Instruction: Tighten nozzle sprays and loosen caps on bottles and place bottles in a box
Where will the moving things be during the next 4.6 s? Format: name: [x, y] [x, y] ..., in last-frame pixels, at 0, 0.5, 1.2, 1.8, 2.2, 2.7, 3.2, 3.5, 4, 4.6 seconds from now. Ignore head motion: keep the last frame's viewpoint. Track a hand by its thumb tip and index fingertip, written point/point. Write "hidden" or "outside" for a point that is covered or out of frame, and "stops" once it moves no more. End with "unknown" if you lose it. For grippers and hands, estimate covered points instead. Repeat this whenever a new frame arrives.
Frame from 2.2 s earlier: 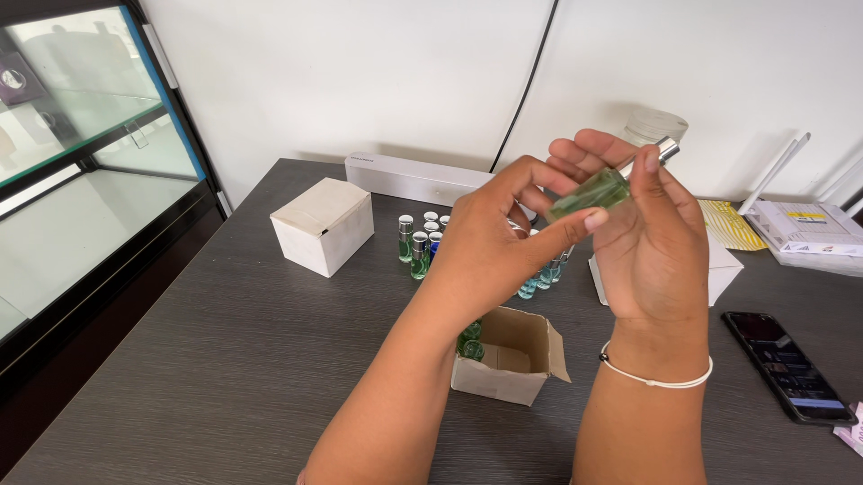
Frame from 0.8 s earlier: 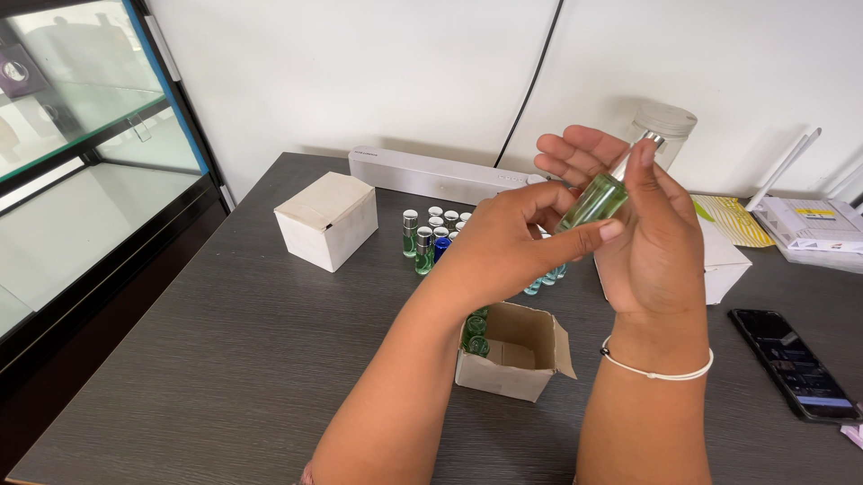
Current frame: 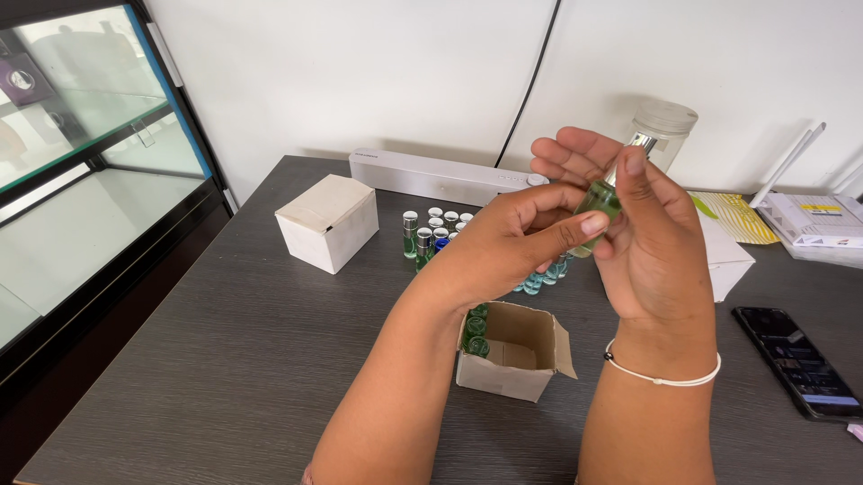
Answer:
green glass spray bottle: [601, 205] [593, 201] [590, 229] [590, 207] [573, 203] [589, 228] [575, 196] [569, 197] [618, 225] [540, 236]
silver bottle cap: hidden hidden [527, 267] hidden hidden hidden hidden hidden [477, 173] [535, 206]
left hand: [600, 219]/[602, 234] [599, 225]/[593, 238] [604, 211]/[616, 250] [596, 222]/[568, 250] [590, 225]/[572, 224] [588, 247]/[595, 260] [587, 221]/[557, 214] [588, 225]/[560, 193] [448, 115]/[509, 123] [538, 135]/[586, 205]
right hand: [632, 148]/[566, 140] [616, 153]/[559, 138] [650, 147]/[549, 155] [621, 159]/[559, 148] [595, 159]/[545, 149] [627, 157]/[540, 160] [602, 154]/[546, 143] [586, 162]/[540, 150] [630, 163]/[562, 173] [572, 180]/[513, 207]

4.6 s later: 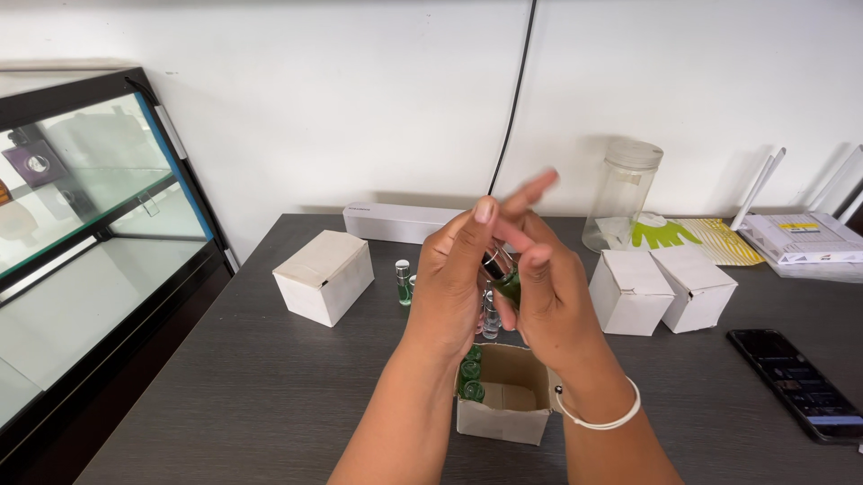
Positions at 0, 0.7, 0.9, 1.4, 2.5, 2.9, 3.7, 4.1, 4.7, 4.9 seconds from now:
green glass spray bottle: [508, 284] [544, 276] [594, 278] [569, 331] [502, 355] [499, 355] [484, 354] stops
silver bottle cap: [495, 261] [524, 229] [565, 230] [529, 317] hidden hidden hidden hidden hidden hidden
left hand: [489, 201]/[540, 256] [497, 227]/[535, 198] [499, 257]/[524, 235] [429, 319]/[452, 321] [453, 336]/[467, 339] [464, 339]/[477, 338] [454, 338]/[461, 346] [441, 329]/[455, 339] [395, 317]/[398, 290] [411, 319]/[404, 274]
right hand: [528, 235]/[485, 259] [551, 228]/[536, 245] [589, 282]/[595, 244] [558, 345]/[561, 306] [499, 373]/[492, 346] [495, 369]/[489, 343] [494, 364]/[491, 352] [494, 353]/[490, 350] [507, 399]/[493, 400] [498, 437]/[483, 434]

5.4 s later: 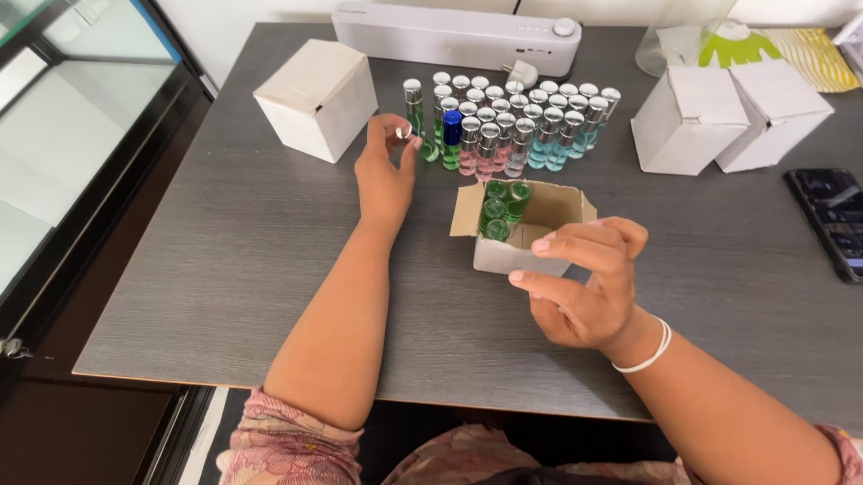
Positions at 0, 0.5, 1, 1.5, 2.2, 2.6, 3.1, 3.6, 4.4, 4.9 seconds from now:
green glass spray bottle: [403, 152] [433, 162] [499, 254] [509, 277] [505, 283] [506, 284] [506, 280] [517, 268] [511, 272] [507, 277]
silver bottle cap: [403, 132] [408, 116] [506, 202] [522, 225] [523, 228] [520, 233] [519, 225] [533, 210] [522, 215] [503, 214]
left hand: [420, 139]/[404, 130] [412, 123]/[389, 81] [506, 205]/[512, 170] [522, 220]/[525, 189] [504, 205]/[541, 197] [525, 227]/[528, 217] [509, 207]/[540, 220] [517, 213]/[537, 213] [506, 201]/[547, 233] [488, 196]/[529, 225]
right hand: [535, 284]/[516, 281] [545, 276]/[525, 274] [500, 286]/[522, 239] [501, 283]/[500, 282] [505, 287]/[489, 276] [500, 290]/[490, 268] [505, 284]/[492, 283] [520, 269]/[506, 274] [512, 275]/[498, 278] [518, 278]/[485, 288]

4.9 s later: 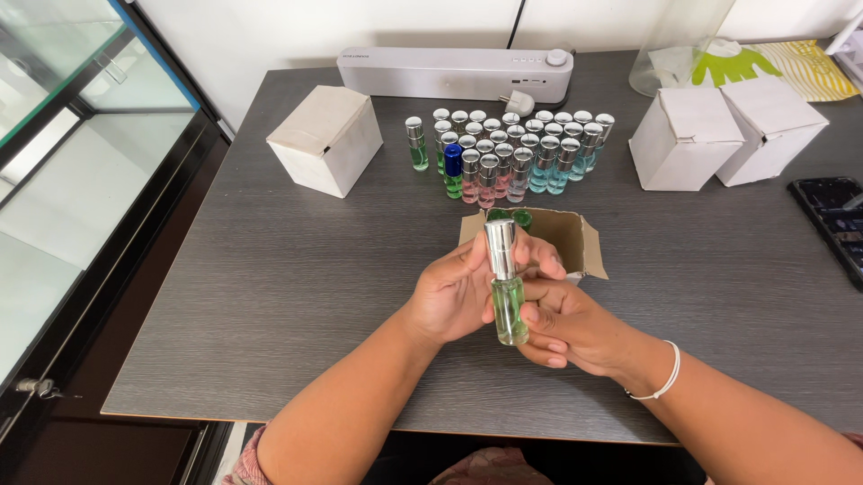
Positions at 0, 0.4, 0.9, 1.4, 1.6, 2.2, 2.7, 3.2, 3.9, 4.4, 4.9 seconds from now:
green glass spray bottle: [508, 309] [517, 352] [539, 296] [535, 281] [531, 286] [527, 294] [518, 275] [521, 271] stops
silver bottle cap: [500, 248] [460, 220] [474, 207] [466, 258] [462, 252] [474, 259] [461, 250] stops
left hand: [485, 232]/[526, 259] [446, 220]/[484, 228] [451, 204]/[490, 176] [462, 203]/[471, 253] [501, 227]/[513, 237] [521, 248]/[533, 254] [513, 240]/[499, 248] [523, 238]/[524, 234] [525, 242]/[514, 254] [517, 235]/[495, 256] [519, 235]/[522, 235]
right hand: [519, 309]/[489, 320] [526, 353]/[485, 365] [558, 289]/[509, 303] [554, 276]/[508, 292] [548, 281]/[505, 295] [546, 278]/[497, 301] [525, 305]/[500, 264] [524, 290]/[509, 263] [551, 267]/[494, 255] [518, 295]/[518, 275] [525, 291]/[508, 284]

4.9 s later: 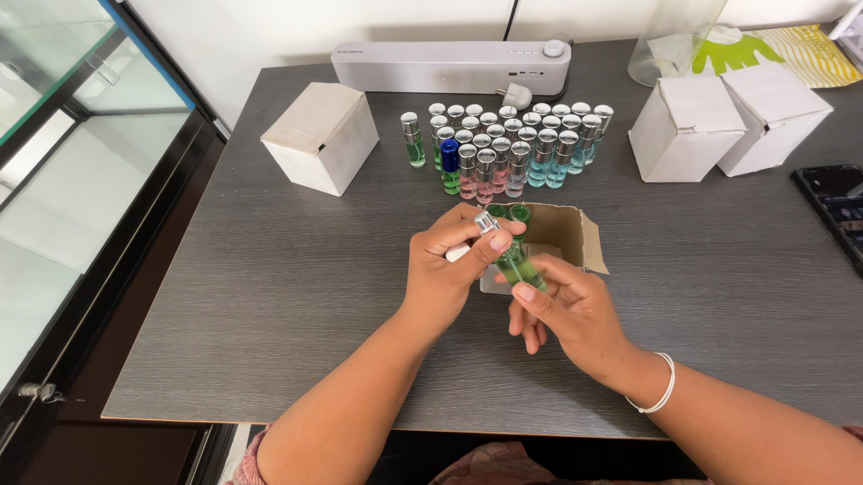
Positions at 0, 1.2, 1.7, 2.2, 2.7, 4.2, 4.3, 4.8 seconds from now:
green glass spray bottle: [519, 267] [501, 259] [523, 247] [520, 252] stops
left hand: [511, 230]/[515, 231] [502, 211]/[505, 230] [503, 221]/[513, 217] [504, 222]/[497, 226] [505, 222]/[509, 215] [507, 220]/[513, 219] [510, 228]/[515, 222] [504, 223]/[507, 226]
right hand: [519, 287]/[502, 281] [509, 287]/[502, 268] [550, 254]/[501, 252] [514, 285]/[513, 248] [533, 268]/[502, 267] [535, 261]/[496, 260] [542, 260]/[495, 260] [528, 273]/[506, 249]

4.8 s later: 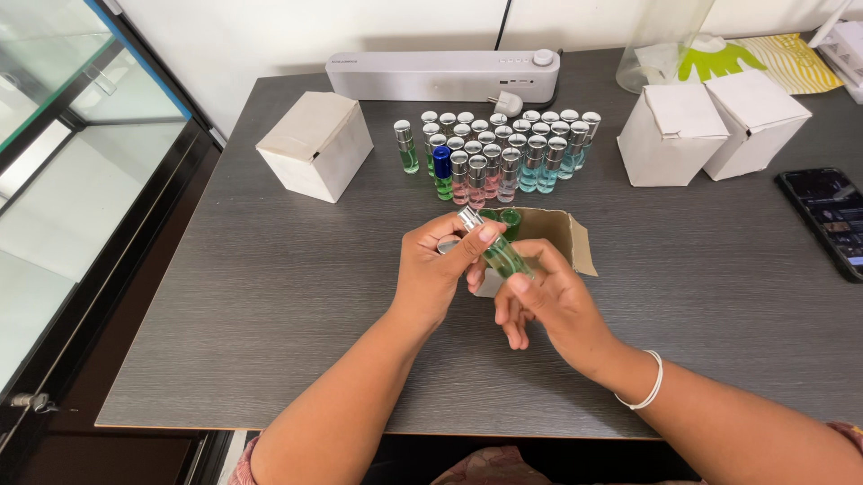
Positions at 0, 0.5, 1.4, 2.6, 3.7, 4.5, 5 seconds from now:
green glass spray bottle: [504, 257] [510, 256] [524, 249] [529, 262] [516, 259] stops
left hand: [494, 227]/[498, 231] [494, 229]/[500, 227] [498, 236]/[502, 221] [509, 250]/[512, 231] [501, 235]/[505, 228] [498, 231]/[497, 229] [495, 231]/[499, 229]
right hand: [519, 276]/[498, 254] [527, 272]/[500, 274] [539, 262]/[511, 249] [556, 245]/[510, 302] [526, 266]/[505, 275] [508, 279]/[516, 242] [515, 274]/[517, 266]

